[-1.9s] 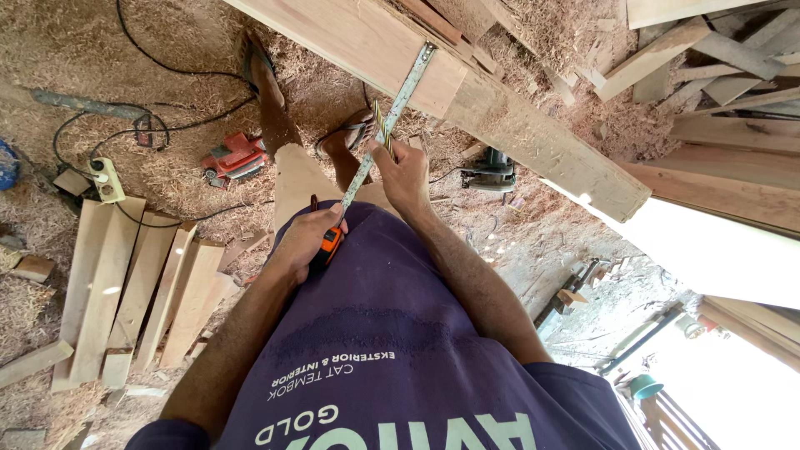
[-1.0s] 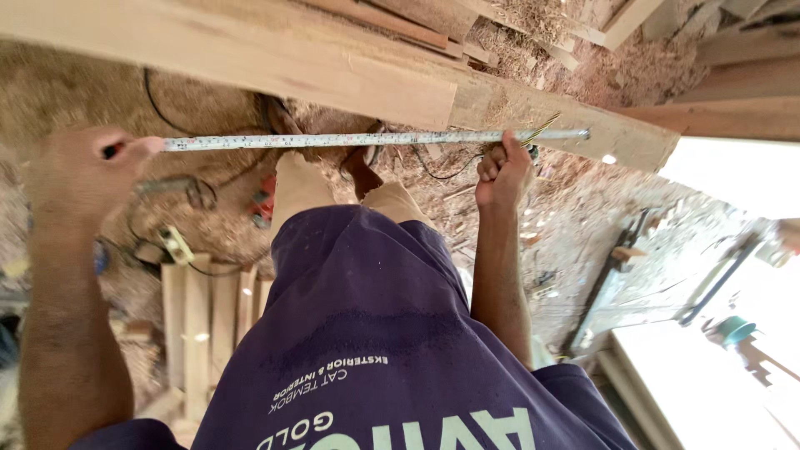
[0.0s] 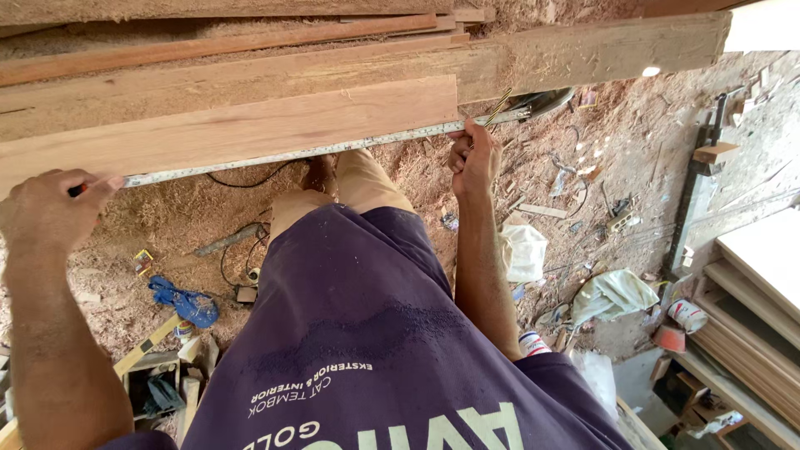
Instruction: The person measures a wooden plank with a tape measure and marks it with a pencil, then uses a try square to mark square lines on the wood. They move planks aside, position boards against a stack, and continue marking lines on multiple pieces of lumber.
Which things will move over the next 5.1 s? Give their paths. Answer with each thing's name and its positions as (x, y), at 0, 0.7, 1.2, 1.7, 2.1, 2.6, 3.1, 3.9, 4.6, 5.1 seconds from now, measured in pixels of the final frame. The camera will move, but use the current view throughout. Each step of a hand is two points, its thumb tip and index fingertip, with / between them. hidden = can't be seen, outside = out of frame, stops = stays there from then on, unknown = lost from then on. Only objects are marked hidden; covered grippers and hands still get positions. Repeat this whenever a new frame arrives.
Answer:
orange and black tape measure: (79, 190) (60, 216) (50, 227) (65, 231) (98, 219) outside outside outside outside outside
yellow and black striped pencil: (496, 109) (487, 131) (477, 141) (484, 141) hidden hidden hidden hidden outside outside
left hand: (118, 184)/(93, 189) (100, 211)/(76, 222) (87, 226)/(61, 233) (104, 232)/(82, 243) (140, 212)/(123, 221) outside outside outside outside outside
right hand: (469, 122)/(458, 139) (460, 144)/(451, 159) (452, 153)/(444, 168) (458, 159)/(449, 174) (480, 140)/(476, 145) (525, 79)/(522, 99) (459, 34)/(444, 50) outside outside outside

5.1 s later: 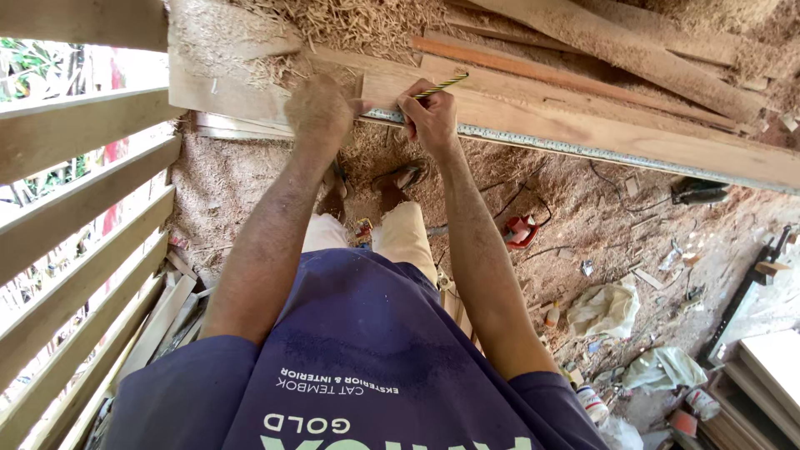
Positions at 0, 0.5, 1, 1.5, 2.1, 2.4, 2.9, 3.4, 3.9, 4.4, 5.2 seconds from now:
left hand: (379, 101)/(348, 102) (373, 107)/(339, 109) (375, 110)/(339, 111) (376, 109)/(337, 112) stops

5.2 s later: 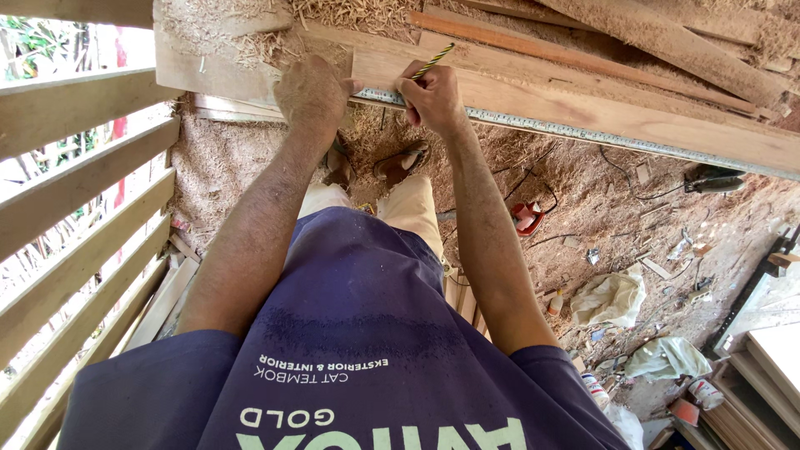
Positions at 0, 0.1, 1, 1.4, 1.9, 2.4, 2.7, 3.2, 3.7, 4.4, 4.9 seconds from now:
yellow and black striped pencil: (430, 63) (428, 61) (441, 68) (445, 69) (453, 72) (458, 73) (457, 74) (457, 73) (464, 72) (452, 70) (451, 72)
right hand: (399, 77)/(395, 87) (400, 76)/(395, 87) (413, 79)/(407, 89) (417, 82)/(412, 94) (425, 83)/(418, 94) (429, 84)/(423, 98) (426, 81)/(422, 95) (427, 84)/(423, 98) (427, 77)/(423, 90) (421, 79)/(416, 93) (420, 77)/(413, 91)

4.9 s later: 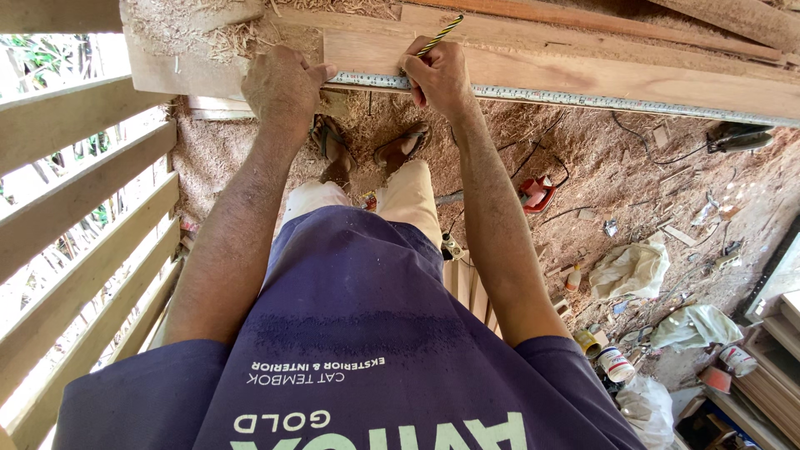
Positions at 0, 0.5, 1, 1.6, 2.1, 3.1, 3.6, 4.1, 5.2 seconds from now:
orange and black tape measure: (304, 76) (304, 76) (305, 76) (408, 220) (502, 253) (529, 195) (509, 193) (537, 206) outside
yellow and black striped pencil: (438, 37) (436, 37) (531, 75) hidden hidden (485, 238) (447, 204) hidden hidden
steel try square with red and black handle: (448, 198) (448, 198) hidden hidden hidden hidden hidden hidden (766, 248)
left hand: (339, 69)/(307, 74) (340, 66)/(308, 71) (337, 66)/(314, 73) (424, 193)/(401, 210) (501, 218)/(483, 230) (534, 188)/(525, 188) (512, 193)/(507, 195) (532, 211)/(526, 207) outside
right hand: (404, 48)/(399, 65) (403, 49)/(399, 65) (503, 81)/(489, 105) (558, 180)/(548, 170) (567, 204)/(558, 197) (476, 237)/(475, 230) (452, 209)/(448, 210) (477, 210)/(475, 211) (742, 268)/(727, 269)

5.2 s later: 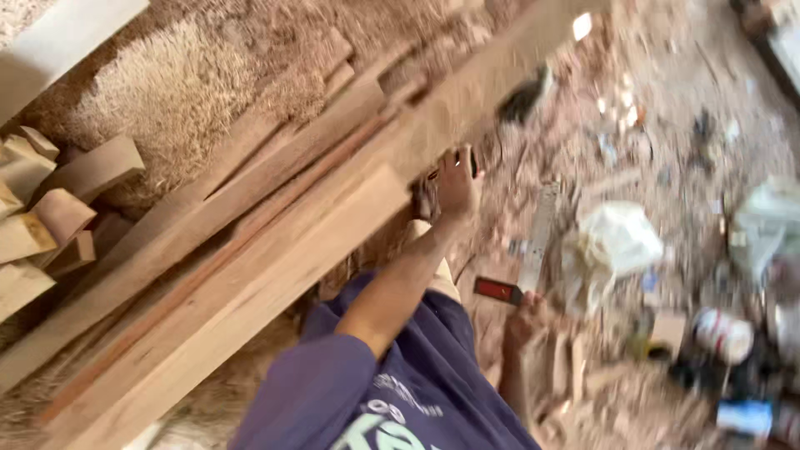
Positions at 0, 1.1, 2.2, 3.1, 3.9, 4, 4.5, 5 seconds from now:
orange and black tape measure: (465, 162) (438, 116) stops
yellow and black striped pencil: hidden (419, 200) (417, 183) hidden (406, 197) (397, 199) (421, 196) (421, 197)
steel try square with red and black handle: (534, 256) (363, 165) (367, 164) (367, 159) (354, 173) (347, 182) (371, 174) (373, 175)
left hand: (483, 167)/(466, 137) (402, 245)/(379, 181) (406, 229)/(379, 181) (401, 229)/(381, 175) (393, 243)/(365, 191) (384, 247)/(357, 195) (402, 238)/(373, 187) (399, 240)/(373, 190)
right hand: (532, 292)/(529, 297) (406, 216)/(402, 213) (410, 200)/(406, 205) (395, 170)/(405, 171) (386, 205)/(378, 214) (381, 213)/(373, 224) (405, 198)/(396, 210) (405, 199)/(394, 210)

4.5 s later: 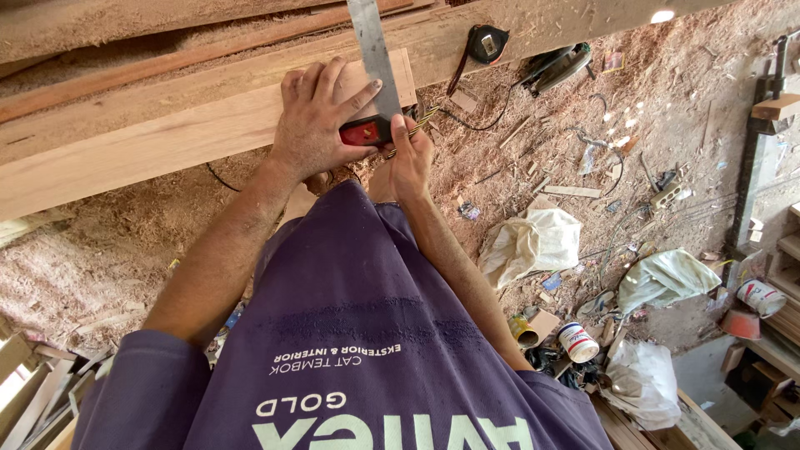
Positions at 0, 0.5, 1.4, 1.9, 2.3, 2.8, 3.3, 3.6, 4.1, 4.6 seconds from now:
yellow and black striped pencil: (420, 124) (419, 124) (431, 98) (432, 109) (431, 96) (431, 80) (437, 119) (397, 103) (372, 111) (383, 110)
steel try square with red and black handle: (379, 69) (380, 71) (378, 61) (379, 58) (382, 56) (379, 53) (378, 54) (359, 57) (335, 68) (342, 64)
left hand: (379, 159)/(374, 86) (375, 159)/(372, 89) (370, 149)/(376, 81) (370, 147)/(377, 79) (373, 152)/(380, 81) (370, 149)/(378, 80) (374, 148)/(376, 83) (368, 149)/(362, 88) (344, 161)/(340, 94) (343, 158)/(340, 95)
right hand: (402, 117)/(385, 126) (402, 118)/(384, 124) (412, 84)/(410, 83) (415, 91)/(422, 111) (415, 74)/(420, 94) (410, 73)/(414, 80) (420, 103)/(420, 115) (382, 112)/(369, 117) (357, 125)/(346, 134) (369, 119)/(354, 124)

